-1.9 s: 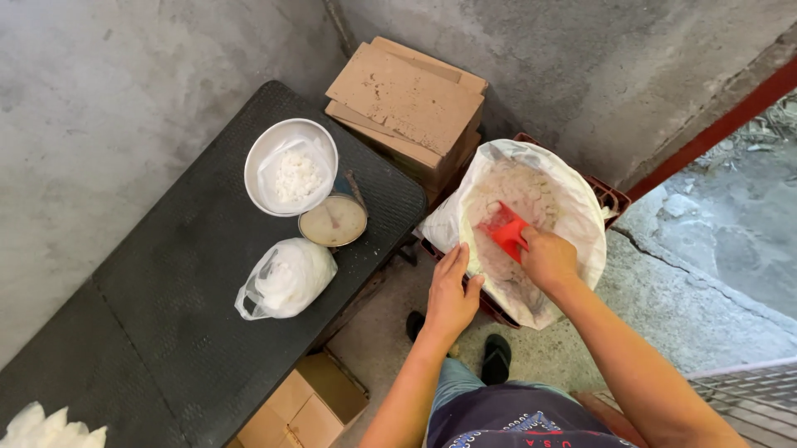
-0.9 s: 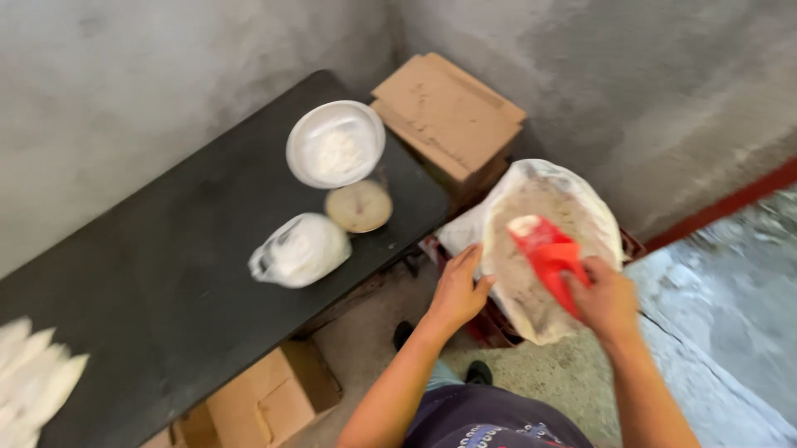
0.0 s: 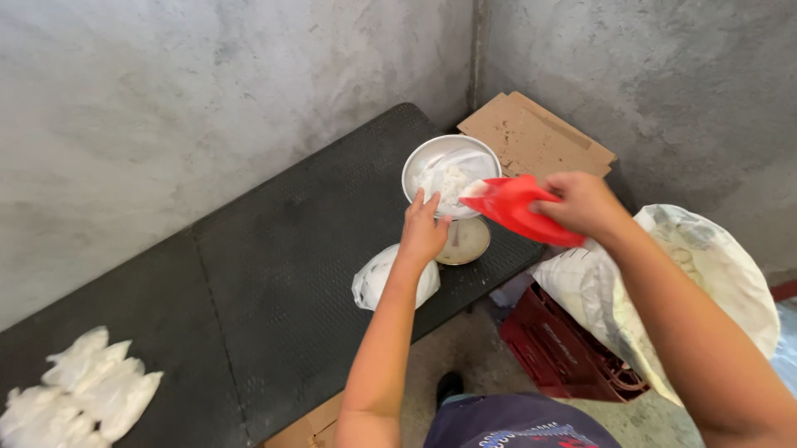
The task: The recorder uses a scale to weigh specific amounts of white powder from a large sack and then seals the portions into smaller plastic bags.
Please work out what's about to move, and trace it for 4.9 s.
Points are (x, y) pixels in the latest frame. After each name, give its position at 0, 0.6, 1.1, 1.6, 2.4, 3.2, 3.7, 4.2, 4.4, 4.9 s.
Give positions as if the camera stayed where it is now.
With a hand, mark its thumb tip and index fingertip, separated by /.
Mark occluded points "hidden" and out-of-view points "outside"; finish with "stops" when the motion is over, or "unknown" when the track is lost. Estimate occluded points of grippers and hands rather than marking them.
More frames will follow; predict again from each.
red plastic scoop: (518, 208) (459, 174) (459, 178) (545, 210) (662, 321) (647, 309) (645, 310) (666, 318) (687, 309) (685, 281)
left hand: (448, 217)/(436, 190) (440, 204)/(437, 180) (432, 202)/(431, 177) (464, 206)/(457, 176) (636, 309)/(628, 271) (635, 315)/(628, 277) (640, 313)/(628, 275) (640, 313)/(629, 275) (638, 311)/(627, 275) (619, 305)/(621, 275)
right hand: (535, 210)/(553, 203) (479, 176)/(478, 175) (480, 183)/(479, 183) (565, 220)/(575, 219) (676, 342)/(685, 339) (660, 331)/(665, 328) (659, 332)/(664, 328) (680, 333)/(686, 330) (699, 330)/(708, 325) (682, 300)/(683, 303)

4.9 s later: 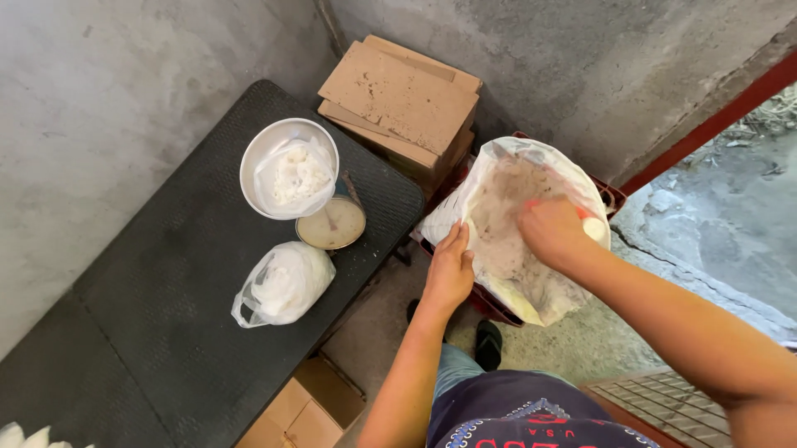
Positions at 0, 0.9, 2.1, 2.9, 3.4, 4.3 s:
red plastic scoop: (533, 207) (528, 264) (526, 217) (517, 234) (512, 236) (515, 225)
left hand: (471, 255)/(466, 224) (468, 253)/(465, 223) (468, 256)/(466, 225) (471, 255)/(468, 223) (473, 256)/(471, 224) (442, 237)/(434, 204)
right hand: (533, 226)/(536, 228) (537, 262)/(536, 247) (542, 239)/(548, 227) (531, 249)/(540, 239) (527, 250)/(531, 243) (541, 245)/(549, 233)

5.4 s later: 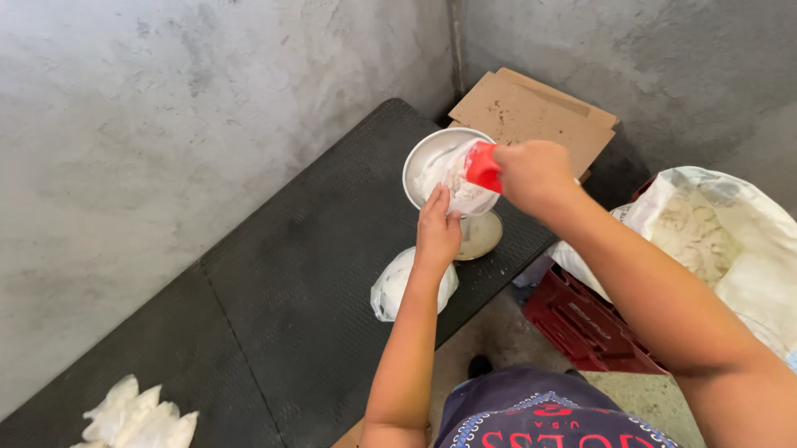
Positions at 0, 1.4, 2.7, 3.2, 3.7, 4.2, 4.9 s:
red plastic scoop: (484, 167) (716, 273) (742, 268) (628, 225) (491, 177) (533, 179) (781, 242)
small clear plastic bag of white powder: (455, 178) (449, 180) (449, 180) (449, 180) (450, 178) (460, 173) (473, 172)
left hand: (455, 211)/(445, 183) (662, 275)/(658, 241) (662, 262)/(648, 225) (515, 229)/(502, 196) (452, 211)/(442, 186) (467, 203)/(461, 175) (630, 239)/(638, 209)
right hand: (505, 172)/(507, 169) (731, 294)/(743, 288) (772, 292)/(781, 282) (662, 238)/(670, 227) (506, 182)/(511, 174) (557, 188)/(565, 171) outside

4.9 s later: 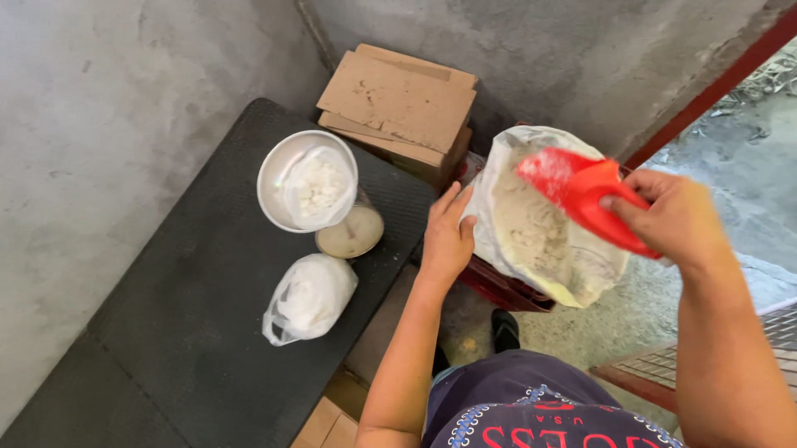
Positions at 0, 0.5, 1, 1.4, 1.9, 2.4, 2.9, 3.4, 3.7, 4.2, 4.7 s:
red plastic scoop: (583, 193) (550, 232) (541, 226) (534, 221) (534, 220) (557, 220) (517, 211) (315, 190) (325, 189) (509, 201) (551, 238)
small clear plastic bag of white powder: (316, 187) (316, 187) (316, 187) (316, 187) (316, 187) (316, 187) (316, 187) (300, 189) (291, 190) (310, 188) (310, 188)
left hand: (470, 218)/(468, 188) (496, 233)/(496, 203) (493, 232)/(497, 202) (493, 232)/(497, 202) (496, 233)/(499, 204) (493, 233)/(495, 204) (442, 218)/(436, 188) (303, 225)/(288, 200) (292, 222)/(279, 199) (381, 203)/(376, 181) (498, 231)/(496, 201)
right hand: (610, 203)/(617, 198) (562, 246)/(569, 234) (558, 242)/(561, 231) (551, 235)/(554, 224) (548, 233)/(552, 222) (570, 231)/(580, 223) (544, 224)/(552, 212) (337, 196)/(340, 185) (355, 198)/(353, 185) (532, 219)/(545, 220) (567, 251)/(578, 249)

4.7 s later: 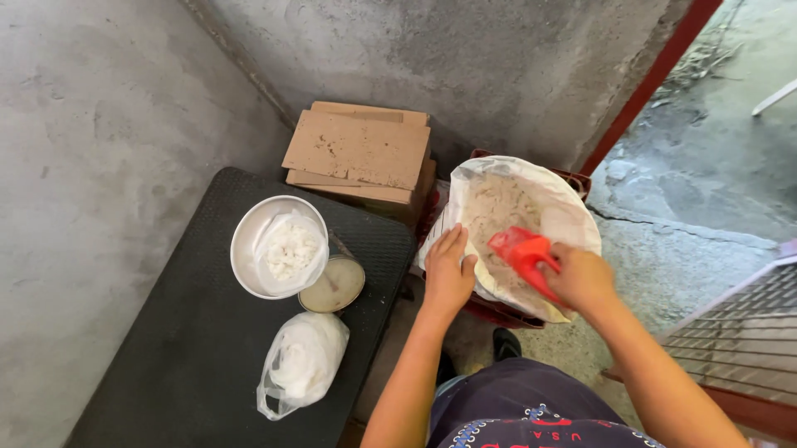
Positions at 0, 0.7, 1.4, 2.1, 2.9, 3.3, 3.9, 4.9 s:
red plastic scoop: (524, 255) (502, 238) (508, 237) (400, 258) (411, 263) (490, 266) (506, 242) (506, 242)
small clear plastic bag of white powder: (289, 251) (289, 251) (289, 251) (289, 251) (289, 251) (289, 251) (289, 251) (247, 251)
left hand: (472, 258)/(463, 231) (476, 265)/(467, 236) (458, 265)/(454, 241) (282, 297)/(257, 274) (308, 314)/(284, 294) (434, 327)/(416, 302) (429, 344)/(406, 319) (194, 279)/(195, 281)
right hand: (542, 265)/(553, 260) (522, 248)/(526, 240) (527, 250)/(535, 242) (402, 276)/(411, 264) (402, 290)/(411, 283) (509, 300)/(516, 298) (440, 323)/(436, 292) (263, 161)/(250, 153)

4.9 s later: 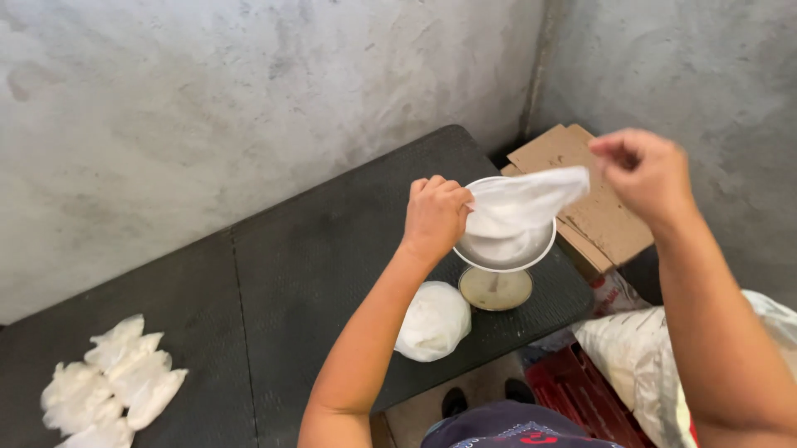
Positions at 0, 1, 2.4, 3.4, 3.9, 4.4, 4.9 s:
small clear plastic bag of white powder: (513, 214) (519, 200) (521, 235) (518, 223) (592, 201) (417, 280) (341, 350)
left hand: (469, 204)/(468, 206) (495, 206)/(488, 212) (528, 215)/(523, 209) (520, 202)/(518, 200) (540, 172)/(542, 167) (399, 264)/(401, 261) (346, 338)/(343, 332)
right hand: (599, 159)/(595, 146) (524, 156)/(531, 120) (557, 200)/(558, 210) (560, 161)/(545, 170) (515, 197)/(511, 202) (415, 271)/(406, 277) (337, 352)/(329, 344)

